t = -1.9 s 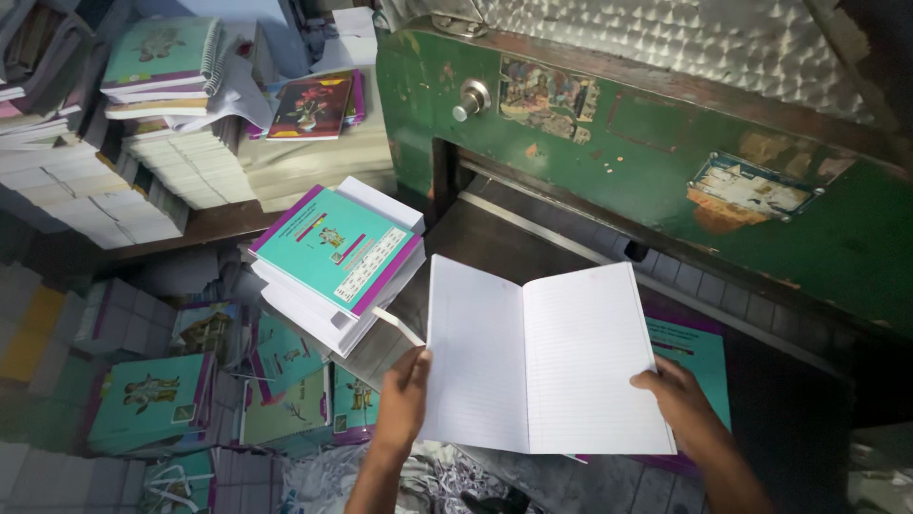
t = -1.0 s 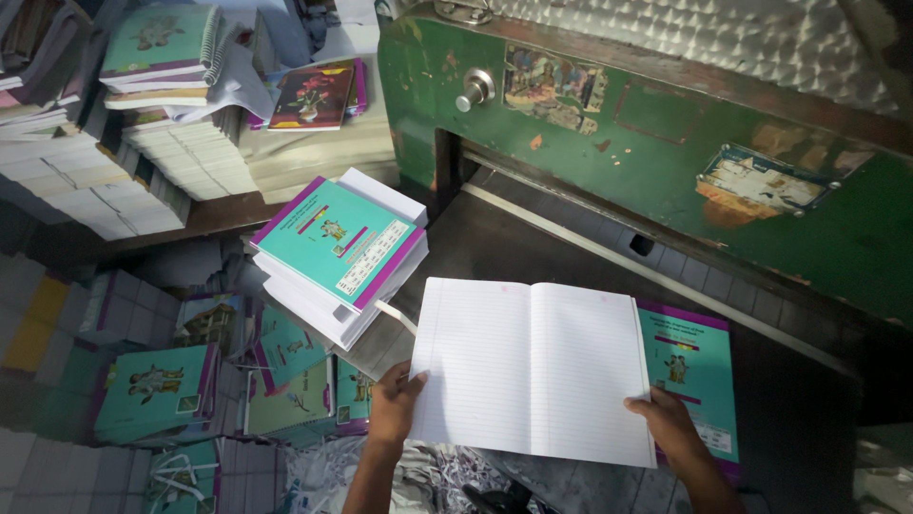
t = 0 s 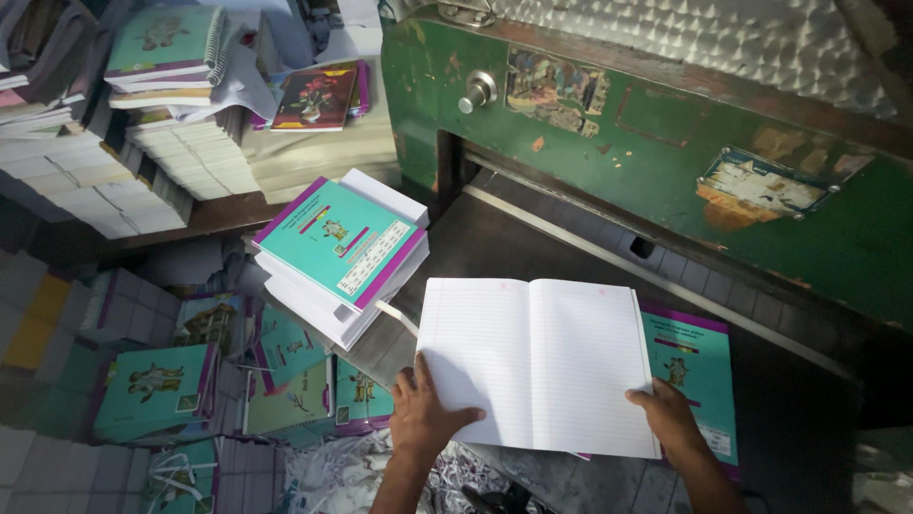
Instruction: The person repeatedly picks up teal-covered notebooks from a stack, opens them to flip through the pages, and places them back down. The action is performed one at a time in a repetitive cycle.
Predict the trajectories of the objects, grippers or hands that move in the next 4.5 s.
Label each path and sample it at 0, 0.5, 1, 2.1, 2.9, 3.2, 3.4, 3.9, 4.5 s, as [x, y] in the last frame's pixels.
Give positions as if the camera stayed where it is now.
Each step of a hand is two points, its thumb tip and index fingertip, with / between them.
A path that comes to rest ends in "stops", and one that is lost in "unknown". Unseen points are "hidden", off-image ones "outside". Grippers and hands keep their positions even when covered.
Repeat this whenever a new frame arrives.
teal notebook with purple bands: [534, 366] [534, 365] [535, 366] [541, 355] [543, 339] [554, 336] [553, 336] [564, 332] [592, 351]
left hand: [484, 422]/[411, 354] [476, 418]/[413, 353] [441, 402]/[419, 355] [434, 358]/[441, 343] [510, 354]/[513, 334] [525, 354]/[541, 342] [536, 369]/[553, 346] [542, 377]/[566, 356] [531, 374]/[543, 361]
right hand: [629, 393]/[633, 387] [628, 395]/[635, 392] [629, 394]/[633, 389] [641, 374]/[639, 356] [564, 359]/[561, 346] [560, 357]/[564, 347] [574, 345]/[559, 352] [567, 377]/[572, 354] [642, 378]/[639, 365]

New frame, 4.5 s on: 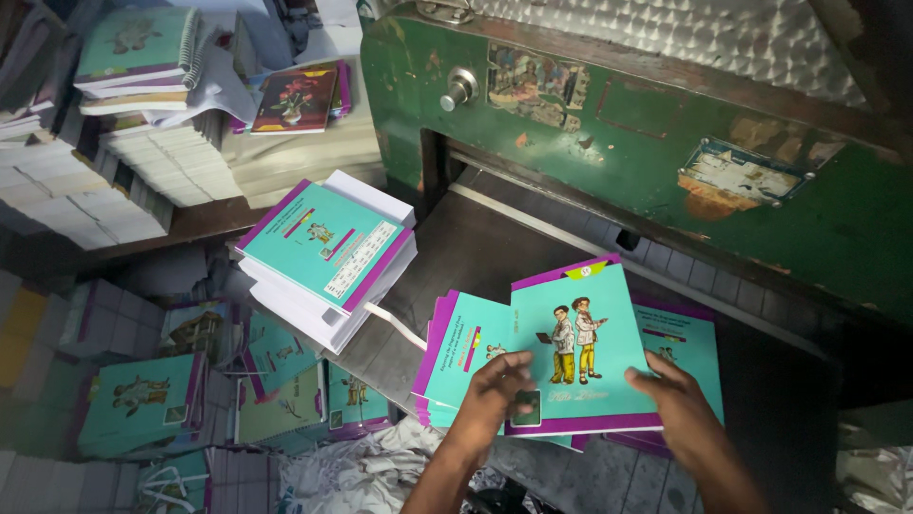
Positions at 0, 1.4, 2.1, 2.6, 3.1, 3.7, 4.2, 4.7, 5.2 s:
teal notebook with purple bands: [581, 347] [685, 372] [743, 369] [689, 334] [667, 363] [668, 367] stops
left hand: [521, 372]/[533, 359] [460, 374]/[463, 359] [462, 369]/[463, 357] [459, 371]/[463, 358] [450, 378]/[453, 363] [451, 378]/[453, 365] [454, 381]/[449, 364] [436, 390]/[442, 366] [436, 389]/[432, 358]
right hand: [630, 371]/[627, 359] [739, 400]/[735, 396] [787, 409]/[797, 385] [700, 387]/[712, 398] [620, 401]/[637, 375] [613, 397]/[628, 384] [608, 403]/[631, 389] [625, 375]/[632, 375] [585, 371]/[586, 373]

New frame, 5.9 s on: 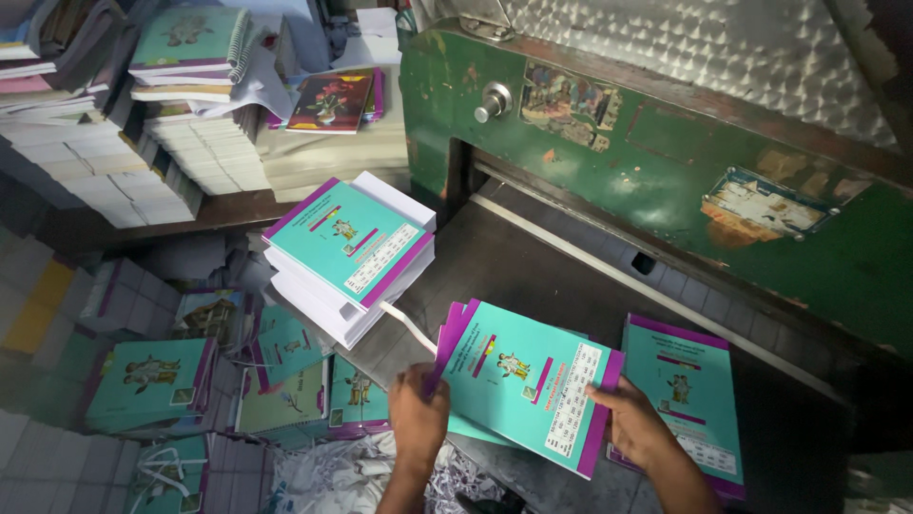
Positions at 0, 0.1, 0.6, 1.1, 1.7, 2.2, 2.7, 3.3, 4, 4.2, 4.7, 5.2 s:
teal notebook with purple bands: [526, 384] [526, 385] [523, 385] [520, 371] [513, 352] [506, 360] [506, 359] [518, 342] [541, 308] [530, 304] [536, 316] [531, 333]
left hand: [439, 383]/[433, 370] [447, 386]/[439, 389] [488, 408]/[488, 438] [482, 387]/[481, 374] [471, 357]/[474, 338] [469, 354]/[471, 341] [468, 355]/[466, 343] [476, 355]/[464, 336] [573, 324]/[541, 305] [567, 336]/[557, 320] [510, 352]/[521, 310] [485, 365]/[493, 322]
right hand: [587, 388]/[584, 376] [586, 388]/[581, 374] [587, 391]/[584, 381] [580, 401]/[583, 380] [576, 399]/[575, 391] [563, 408]/[578, 396] [564, 407]/[570, 399] [586, 390]/[595, 373] [599, 379]/[595, 346] [582, 392]/[574, 351] [563, 369]/[590, 338] [575, 387]/[576, 377]

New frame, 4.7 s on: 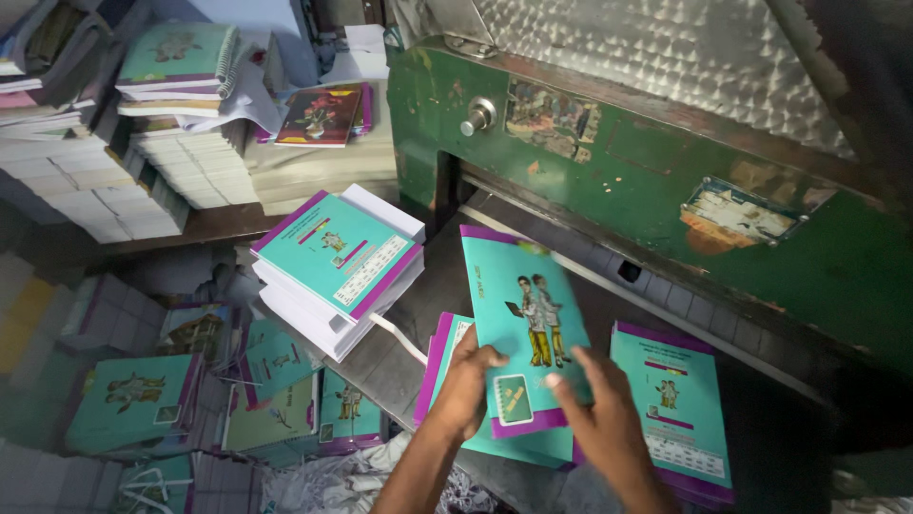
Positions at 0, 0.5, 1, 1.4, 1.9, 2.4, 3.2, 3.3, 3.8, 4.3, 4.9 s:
teal notebook with purple bands: [525, 326] [520, 343] [511, 373] [511, 372] [514, 375] [515, 374] [515, 381] [515, 382] [516, 381] [527, 379] [531, 369]
left hand: [500, 362]/[510, 320] [476, 375]/[483, 333] [464, 394]/[448, 347] [467, 392]/[450, 343] [466, 396]/[452, 345] [464, 396]/[451, 345] [471, 398]/[460, 345] [467, 399]/[458, 347] [459, 399]/[459, 346] [482, 387]/[467, 345] [550, 372]/[534, 353]
right hand: [552, 378]/[578, 347] [565, 396]/[566, 385] [551, 411]/[553, 400] [552, 410]/[555, 396] [553, 413]/[554, 399] [558, 412]/[555, 398] [571, 372]/[554, 398] [573, 377]/[558, 392] [570, 373]/[555, 391] [577, 387]/[563, 383] [563, 379]/[548, 368]

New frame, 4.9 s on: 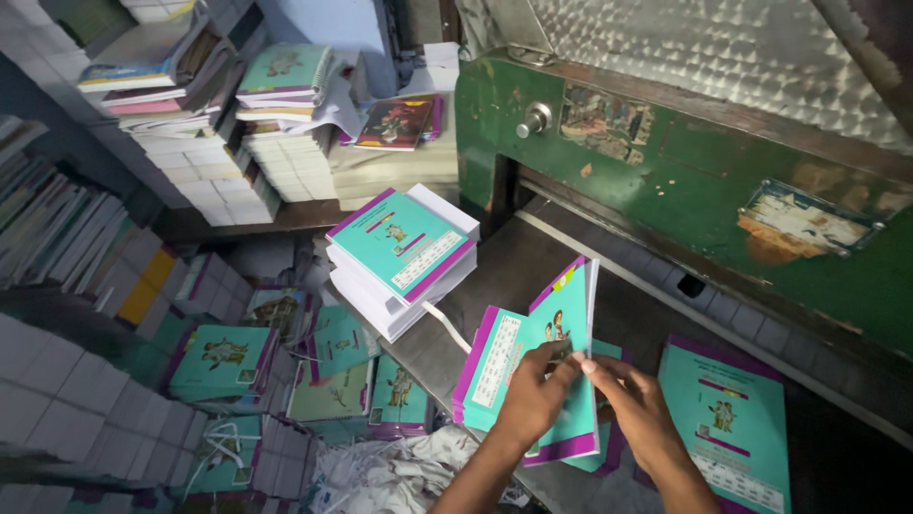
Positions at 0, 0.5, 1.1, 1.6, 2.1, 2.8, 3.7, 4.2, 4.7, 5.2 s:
teal notebook with purple bands: [561, 357] [553, 353] [556, 357] [562, 362] [558, 369] [540, 380] stops
left hand: [576, 357]/[565, 342] [557, 358]/[552, 343] [545, 349]/[558, 362] [539, 356]/[555, 370] [505, 349]/[514, 350] [446, 352]/[450, 352] [429, 374]/[428, 381] [428, 375]/[429, 384] [427, 370]/[432, 375] [447, 365]/[448, 356]
right hand: [592, 370]/[580, 361] [574, 370]/[560, 358] [576, 366]/[563, 367] [573, 381]/[578, 364] [624, 394]/[635, 372] [647, 412]/[639, 402] [644, 419]/[633, 410] [643, 421]/[640, 411] [645, 418]/[641, 405] [648, 397]/[640, 375]

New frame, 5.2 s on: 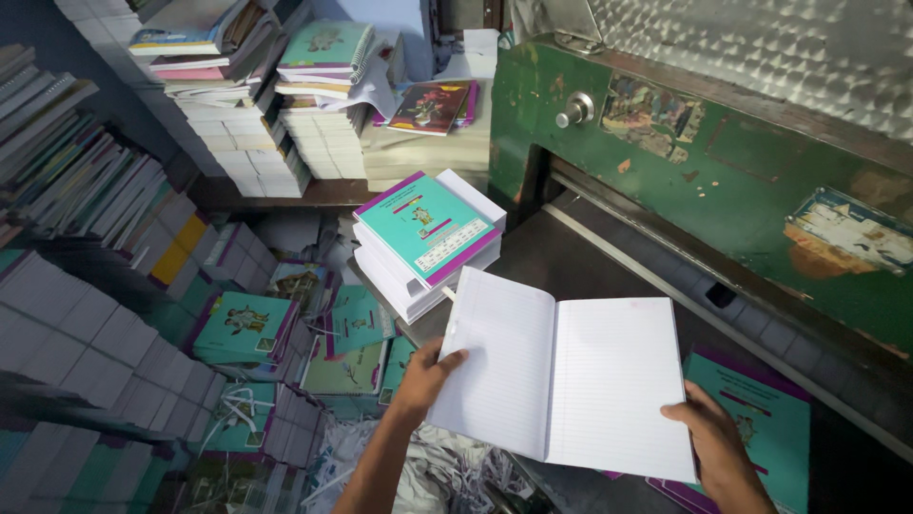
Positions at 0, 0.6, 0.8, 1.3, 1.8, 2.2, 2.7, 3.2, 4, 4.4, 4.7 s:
teal notebook with purple bands: [555, 378] [556, 368] [555, 359] [552, 346] [559, 338] [600, 309] [597, 325] [584, 343] stops
left hand: [462, 354]/[463, 345] [491, 345]/[497, 322] [517, 334]/[516, 313] [584, 336]/[551, 324] [550, 329]/[543, 320] [544, 311]/[550, 302] [522, 328]/[519, 323] [517, 343]/[514, 334] [522, 345]/[522, 334] [544, 324]/[539, 311] [544, 324]/[535, 316]
right hand: [666, 405]/[658, 383] [651, 360]/[619, 356] [655, 351]/[602, 350] [607, 354]/[555, 358] [582, 369]/[577, 364] [619, 350]/[614, 336] [621, 360]/[621, 344] [614, 372]/[613, 359] stops

